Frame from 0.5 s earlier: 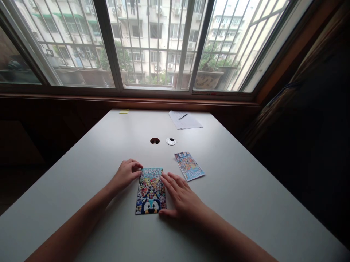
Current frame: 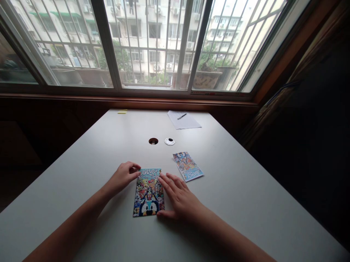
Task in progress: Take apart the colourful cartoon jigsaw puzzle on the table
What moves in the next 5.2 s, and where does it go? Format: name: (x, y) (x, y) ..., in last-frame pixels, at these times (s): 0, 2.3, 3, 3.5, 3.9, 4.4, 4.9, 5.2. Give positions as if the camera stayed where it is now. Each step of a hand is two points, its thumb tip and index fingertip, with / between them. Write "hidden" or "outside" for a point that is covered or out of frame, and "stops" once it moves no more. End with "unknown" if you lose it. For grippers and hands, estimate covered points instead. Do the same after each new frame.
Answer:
colourful cartoon jigsaw puzzle: (149, 192) (149, 193) (149, 193) (149, 193) (149, 193) (147, 191) (146, 185) (148, 184)

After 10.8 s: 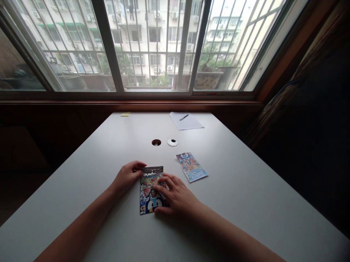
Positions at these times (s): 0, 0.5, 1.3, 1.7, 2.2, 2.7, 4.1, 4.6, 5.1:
strip of joined jigsaw pieces: hidden hidden (150, 168) (150, 168) (151, 168) (157, 173) (158, 177) stops
left hand: (143, 171)/(146, 167) (146, 170)/(147, 168) (146, 167)/(145, 166) (146, 166)/(146, 165) (147, 167)/(146, 165) (153, 176)/(153, 172) (147, 170)/(152, 167) (146, 170)/(149, 171) (144, 171)/(146, 171)

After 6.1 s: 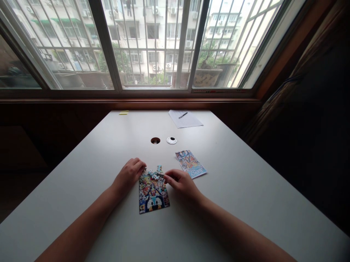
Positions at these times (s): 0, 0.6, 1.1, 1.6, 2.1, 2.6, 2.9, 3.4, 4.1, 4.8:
left hand: (144, 168)/(146, 169) (142, 168)/(143, 169) (143, 166)/(143, 166) (156, 179)/(157, 178) (156, 178)/(157, 178) (155, 178)/(156, 178) (141, 167)/(142, 168) (151, 178)/(154, 170) (153, 178)/(156, 172) (154, 176)/(154, 177)
right hand: (164, 178)/(163, 180) (164, 177)/(163, 180) (164, 177)/(163, 180) (162, 179)/(161, 181) (162, 179)/(162, 181) (161, 180)/(164, 182) (164, 179)/(165, 181) (164, 181)/(161, 175) (161, 187)/(158, 178) (161, 187)/(160, 177)

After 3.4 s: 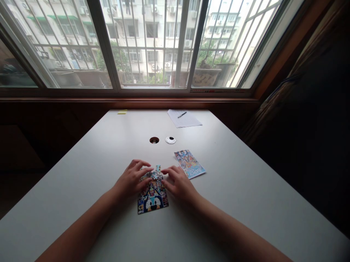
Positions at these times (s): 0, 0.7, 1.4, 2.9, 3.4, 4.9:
left hand: (150, 178)/(153, 170) (152, 178)/(155, 172) (153, 176)/(154, 177) (153, 181)/(154, 177) (144, 170)/(147, 169) (146, 173)/(149, 167)
right hand: (163, 181)/(161, 174) (160, 187)/(157, 178) (160, 187)/(159, 177) (160, 189)/(156, 180) (161, 190)/(160, 179) (167, 183)/(158, 177)

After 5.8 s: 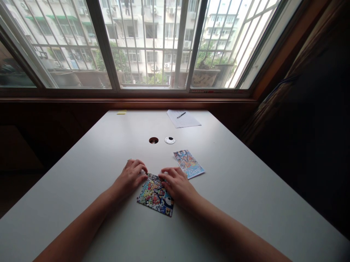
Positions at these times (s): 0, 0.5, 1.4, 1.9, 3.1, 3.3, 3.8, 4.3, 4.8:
colourful cartoon jigsaw puzzle: (156, 194) (156, 194) (155, 196) (157, 196) (162, 190) stops
left hand: (146, 176)/(147, 173) (146, 173)/(148, 171) (148, 176)/(150, 174) (150, 179)/(148, 178) (142, 169)/(144, 170) (141, 168)/(142, 167) (142, 168)/(143, 162) (130, 160)/(133, 159) (131, 161)/(135, 161)
right hand: (163, 183)/(158, 176) (163, 183)/(158, 176) (162, 184)/(158, 177) (163, 184)/(158, 177) (171, 180)/(162, 172) (168, 178)/(162, 171) (164, 181)/(161, 173) stops

